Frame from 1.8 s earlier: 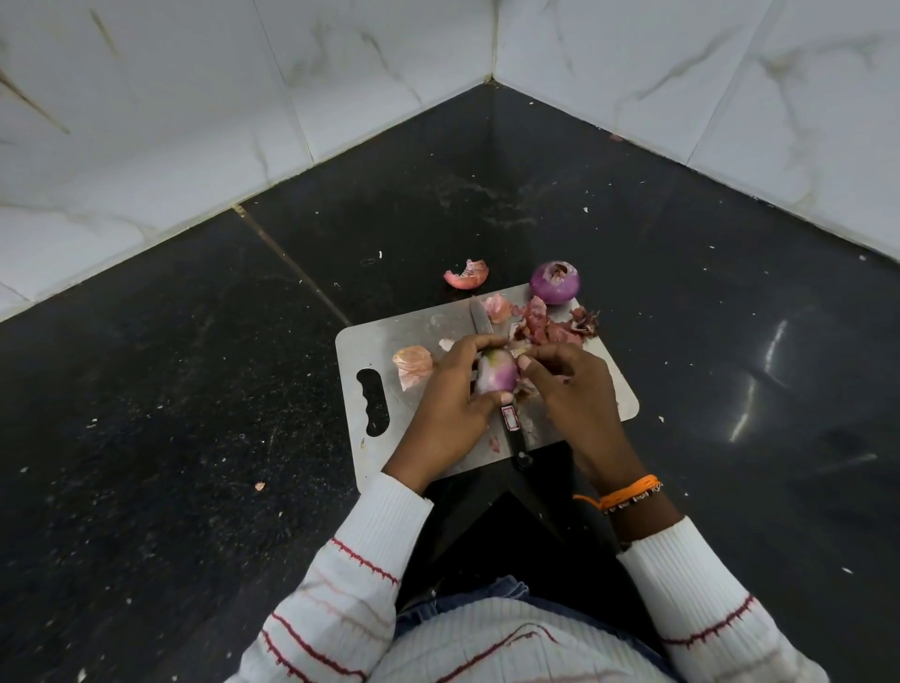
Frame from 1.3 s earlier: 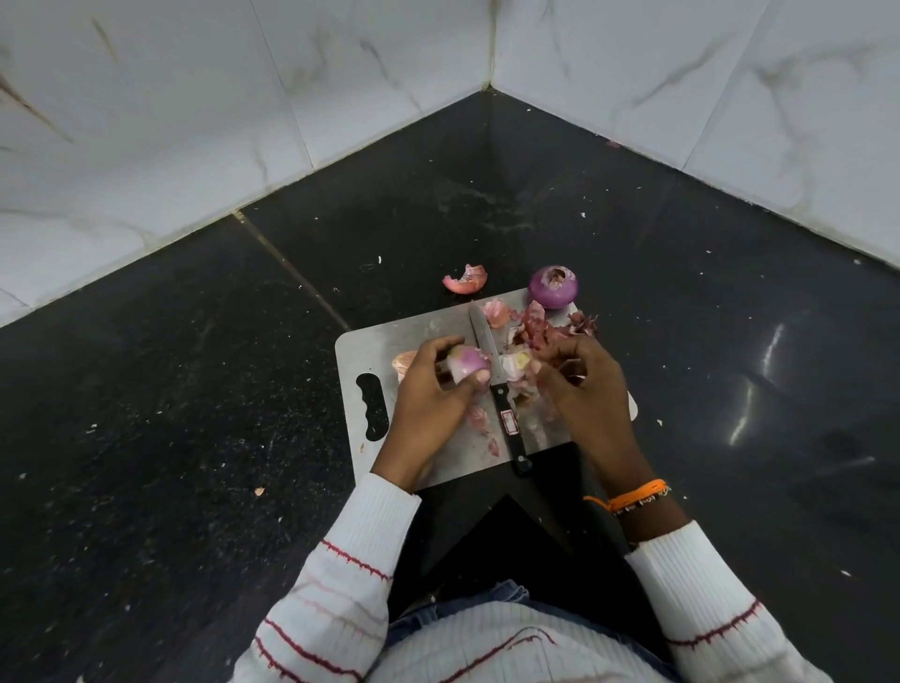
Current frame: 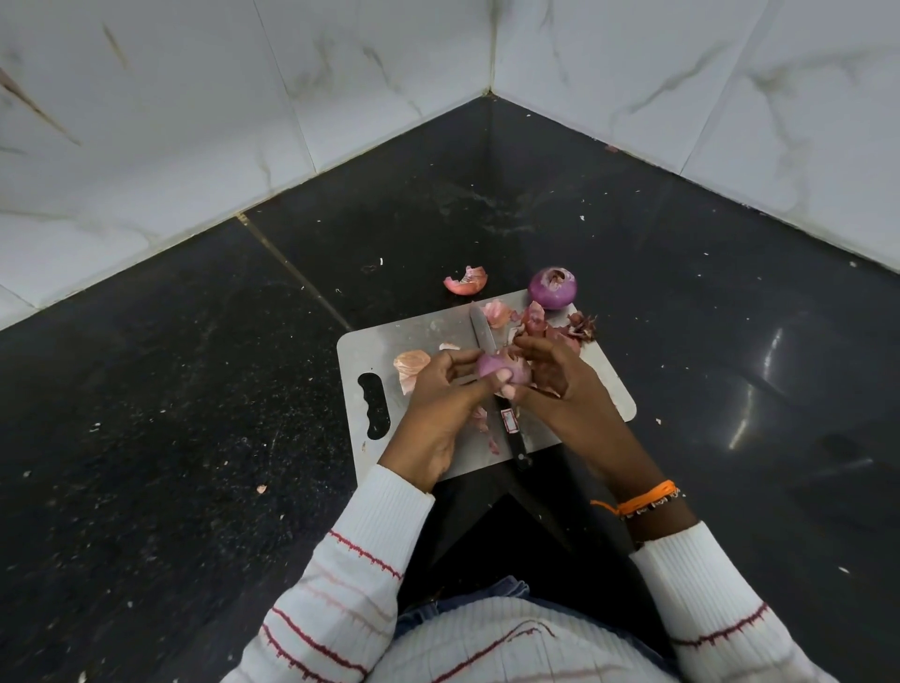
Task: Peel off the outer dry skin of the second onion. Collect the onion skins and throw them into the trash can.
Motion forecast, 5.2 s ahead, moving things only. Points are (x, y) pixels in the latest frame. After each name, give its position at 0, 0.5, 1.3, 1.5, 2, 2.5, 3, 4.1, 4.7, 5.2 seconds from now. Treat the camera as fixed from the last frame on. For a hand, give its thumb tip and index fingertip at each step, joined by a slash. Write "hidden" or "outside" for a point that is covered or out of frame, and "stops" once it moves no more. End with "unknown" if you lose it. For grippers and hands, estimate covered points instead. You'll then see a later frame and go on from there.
pale purple onion with greenish patch: (502, 370) (523, 379) (569, 379) (581, 380) (608, 380) stops
black-handled knife: (501, 394) (501, 394) (499, 382) (506, 382) (421, 335) (445, 327) (546, 394) (543, 393) hidden hidden
pile of onion skins: (551, 327) (551, 327) (551, 327) (539, 361) (468, 370) (476, 383) (461, 369) (478, 372) (468, 381) (470, 382)
left hand: (506, 374)/(491, 354) (504, 382)/(510, 348) (540, 413)/(502, 421) (516, 413)/(493, 422) (446, 368)/(428, 380) (462, 364)/(448, 374) (539, 436)/(530, 431) (474, 382)/(495, 363) (439, 336)/(460, 310) (466, 309)/(461, 278)
right hand: (499, 385)/(511, 338) (511, 400)/(523, 343) (575, 349)/(579, 329) (555, 330)/(560, 325) (489, 360)/(488, 319) (483, 367)/(479, 335) (534, 396)/(535, 409) (527, 408)/(541, 396) (490, 327)/(505, 314) (496, 322)/(503, 303)

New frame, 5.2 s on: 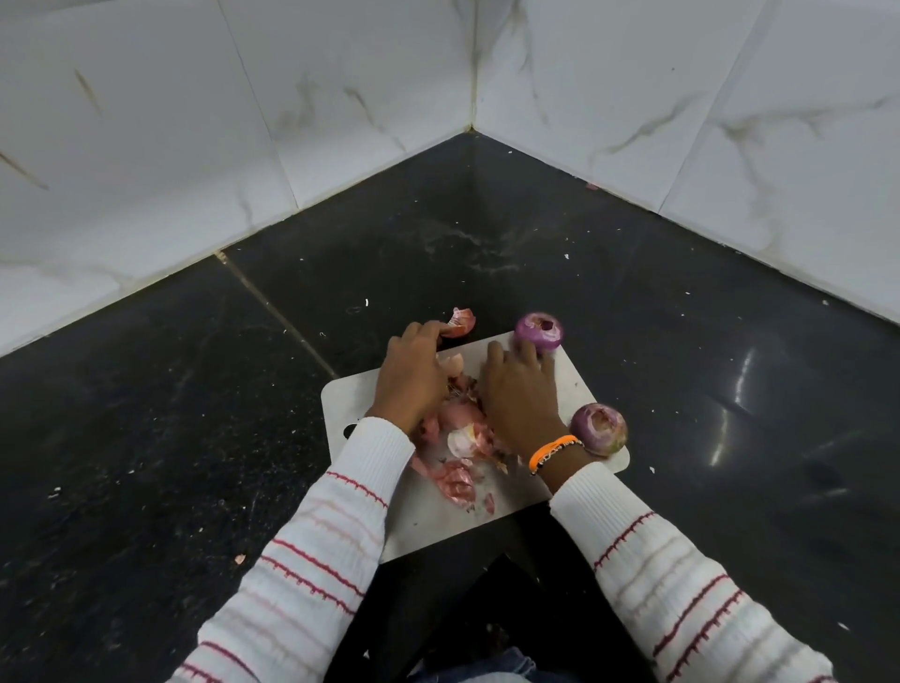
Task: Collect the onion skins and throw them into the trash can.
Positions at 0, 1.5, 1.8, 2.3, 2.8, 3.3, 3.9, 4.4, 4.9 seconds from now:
pile of onion skins: (460, 430) (457, 442) (464, 444) (452, 447) (452, 439) (419, 460) outside outside outside
left hand: (455, 357)/(448, 324) (467, 489)/(425, 384) (486, 497)/(434, 400) (470, 498)/(429, 410) (444, 463)/(447, 441) (420, 488)/(416, 463) outside outside outside
right hand: (485, 369)/(491, 348) (457, 430)/(448, 398) (486, 468)/(428, 386) (454, 441)/(413, 397) (448, 440)/(437, 417) (413, 448)/(421, 449) outside outside outside

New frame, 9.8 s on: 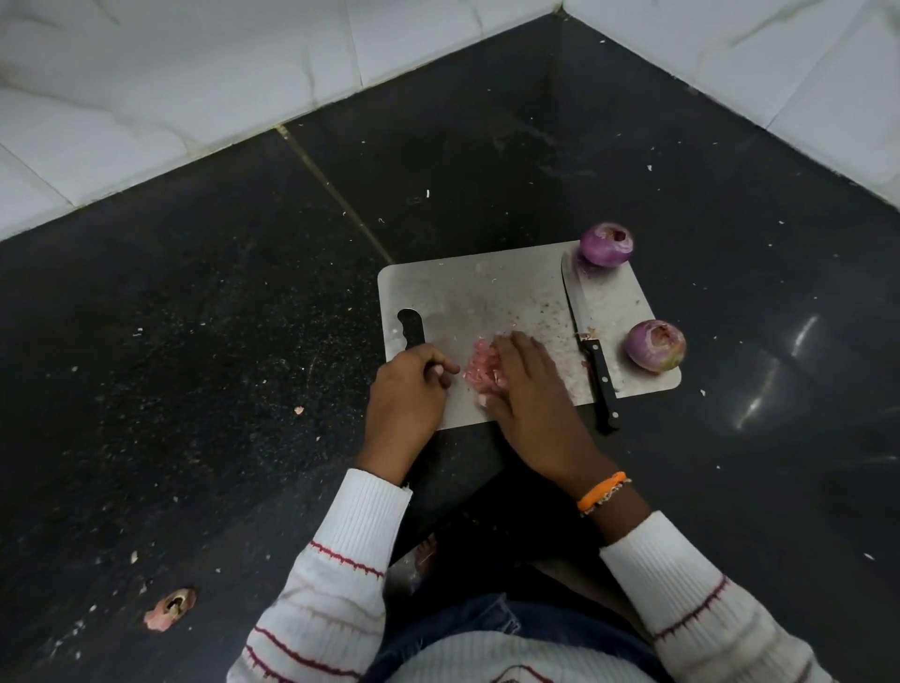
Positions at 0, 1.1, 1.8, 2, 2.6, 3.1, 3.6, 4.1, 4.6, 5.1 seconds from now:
small bunch of onion skin scraps: (485, 366) (559, 345) (565, 357) (554, 371) (393, 633) outside hidden hidden hidden hidden
left hand: (428, 365)/(457, 368) (479, 386)/(516, 342) (492, 391)/(498, 391) (491, 386)/(502, 387) (363, 647)/(360, 636) outside outside outside (373, 682)/(380, 660) (509, 432)/(529, 422)
right hand: (487, 390)/(494, 330) (553, 352)/(555, 342) (565, 366)/(560, 354) (550, 385)/(553, 370) (413, 656)/(401, 631) outside outside outside (403, 649)/(384, 644) (571, 393)/(557, 379)

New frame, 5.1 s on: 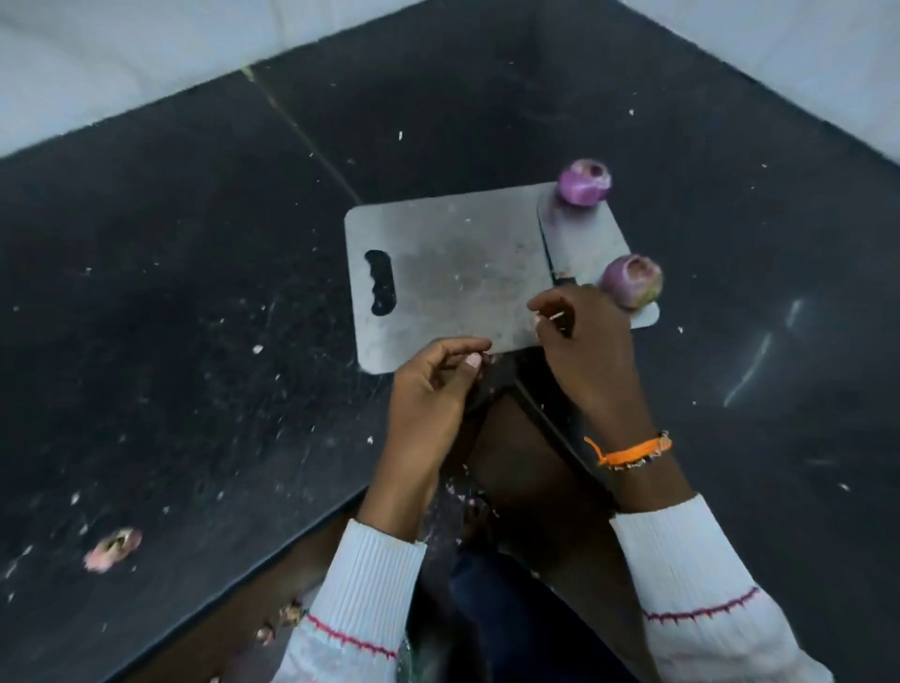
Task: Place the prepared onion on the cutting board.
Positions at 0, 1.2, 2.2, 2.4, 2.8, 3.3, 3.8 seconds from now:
pale purple onion with greenish patch: (631, 282) (631, 282) (631, 282) (631, 282) (620, 277) (466, 246) (456, 259)
black-handled knife: (560, 273) (560, 273) (560, 273) (560, 273) (560, 273) (542, 275) (525, 277)
left hand: (477, 354)/(496, 340) (510, 288)/(535, 273) (490, 343)/(495, 344) (445, 287)/(460, 317) (497, 307)/(514, 297) (402, 267)/(423, 235) (471, 284)/(443, 226)
right hand: (543, 320)/(528, 306) (579, 321)/(563, 315) (554, 288)/(546, 283) (490, 314)/(485, 318) (625, 297)/(628, 244) (453, 274)/(468, 198) (529, 269)/(539, 244)

